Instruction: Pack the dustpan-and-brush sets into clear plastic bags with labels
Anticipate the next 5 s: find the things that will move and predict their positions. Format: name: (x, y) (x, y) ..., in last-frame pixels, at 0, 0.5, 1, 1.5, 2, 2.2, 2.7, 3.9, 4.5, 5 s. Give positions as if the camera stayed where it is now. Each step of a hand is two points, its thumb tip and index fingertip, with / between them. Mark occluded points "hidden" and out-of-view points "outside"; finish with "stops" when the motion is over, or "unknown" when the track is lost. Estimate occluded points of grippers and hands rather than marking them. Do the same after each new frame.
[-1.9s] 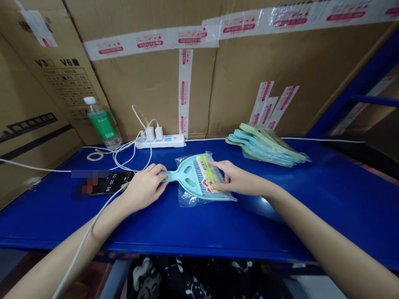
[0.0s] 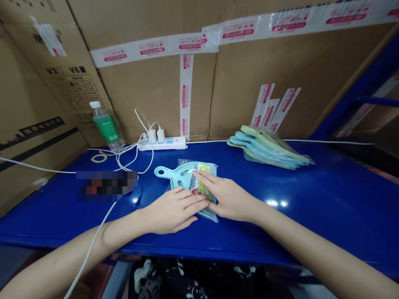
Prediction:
bagged light blue dustpan-and-brush set: (193, 184) (192, 185) (193, 185) (193, 186) (192, 185) (192, 185) (193, 186) (191, 185) (195, 188) (230, 170)
left hand: (199, 217)/(208, 202) (195, 213)/(203, 206) (195, 214)/(206, 203) (196, 212)/(202, 208) (195, 210)/(201, 213) (197, 211)/(202, 215) (196, 211)/(202, 219) (195, 213)/(194, 213) (191, 215)/(194, 211) (181, 202)/(187, 203)
right hand: (205, 200)/(191, 173) (198, 211)/(190, 171) (198, 209)/(189, 173) (197, 213)/(194, 168) (196, 201)/(193, 164) (196, 196)/(194, 164) (199, 179)/(197, 164) (203, 185)/(202, 186) (218, 212)/(216, 222) (258, 194)/(259, 203)

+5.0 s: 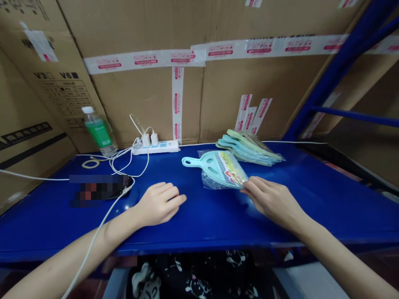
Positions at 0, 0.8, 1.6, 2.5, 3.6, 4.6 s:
bagged light blue dustpan-and-brush set: (219, 169) (190, 173) (180, 176) (176, 174) stops
stack of bagged blue and green dustpan sets: (249, 149) (251, 149) (254, 148) (229, 159) (219, 169) (221, 172)
left hand: (179, 199)/(184, 200) (182, 198)/(189, 189) (175, 194)/(177, 190) (169, 189)/(172, 185) stops
right hand: (243, 187)/(245, 195) (216, 145)/(216, 134) (220, 143)/(215, 143) (194, 163)/(191, 163) (172, 179)/(173, 157) (181, 168)/(182, 152)

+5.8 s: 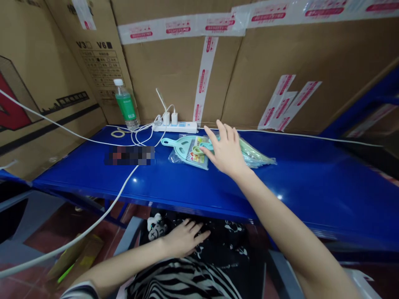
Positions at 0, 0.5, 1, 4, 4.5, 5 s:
left hand: (196, 252)/(209, 232) (194, 285)/(210, 275) outside/(185, 298) unknown

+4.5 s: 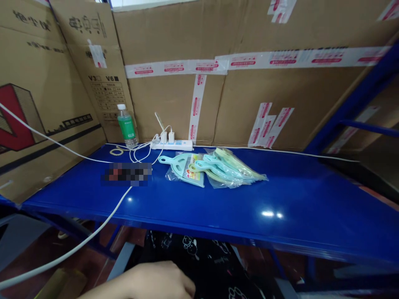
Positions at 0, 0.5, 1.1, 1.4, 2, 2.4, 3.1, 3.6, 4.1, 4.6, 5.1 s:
stack of bagged blue and green dustpan sets: (228, 169) (228, 169) (232, 167) (235, 164) stops
left hand: outside (189, 207)/(199, 211) (186, 179)/(185, 179) (187, 180)/(187, 182) (189, 184)/(191, 185) (189, 184)/(189, 185) (196, 185)/(186, 187) (194, 187)/(184, 191) (192, 183)/(189, 186) (188, 176)/(186, 178) (192, 177)/(186, 178)

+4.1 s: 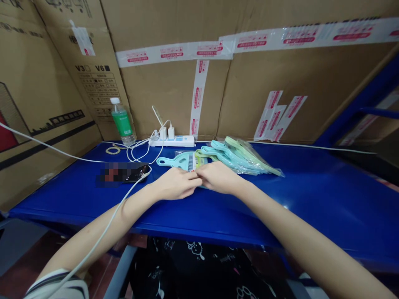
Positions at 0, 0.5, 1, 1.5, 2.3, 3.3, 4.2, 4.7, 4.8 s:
left hand: (195, 184)/(193, 186) (191, 176)/(189, 177) (195, 177)/(189, 178) (193, 171)/(189, 173) (194, 174)/(190, 176) (195, 176)/(191, 179) (198, 178)/(190, 181) (202, 185)/(193, 184) (201, 186)/(193, 185)
right hand: (198, 179)/(200, 183) (195, 175)/(200, 180) (195, 175)/(201, 181) (194, 172)/(197, 174) (193, 173)/(195, 175) (192, 174)/(199, 176) (203, 167)/(203, 172) stops

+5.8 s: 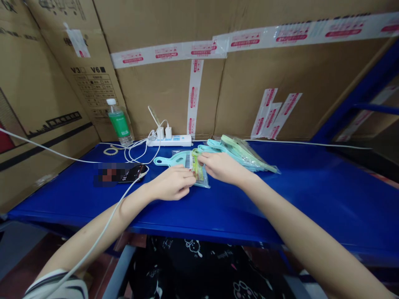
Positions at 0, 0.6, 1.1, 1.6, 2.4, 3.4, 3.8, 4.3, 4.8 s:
left hand: (188, 185)/(186, 191) (183, 179)/(190, 183) (192, 178)/(199, 169) (189, 175)/(190, 178) (192, 174)/(201, 157) (187, 171)/(198, 162) (186, 170)/(195, 164) (187, 171)/(192, 170) (188, 171)/(191, 171)
right hand: (206, 164)/(199, 167) (206, 167)/(199, 169) (203, 168)/(194, 165) (208, 163)/(197, 164) (206, 160)/(199, 164) (208, 155)/(200, 158) (206, 156)/(197, 156) (206, 159)/(195, 157) (207, 157)/(198, 156)

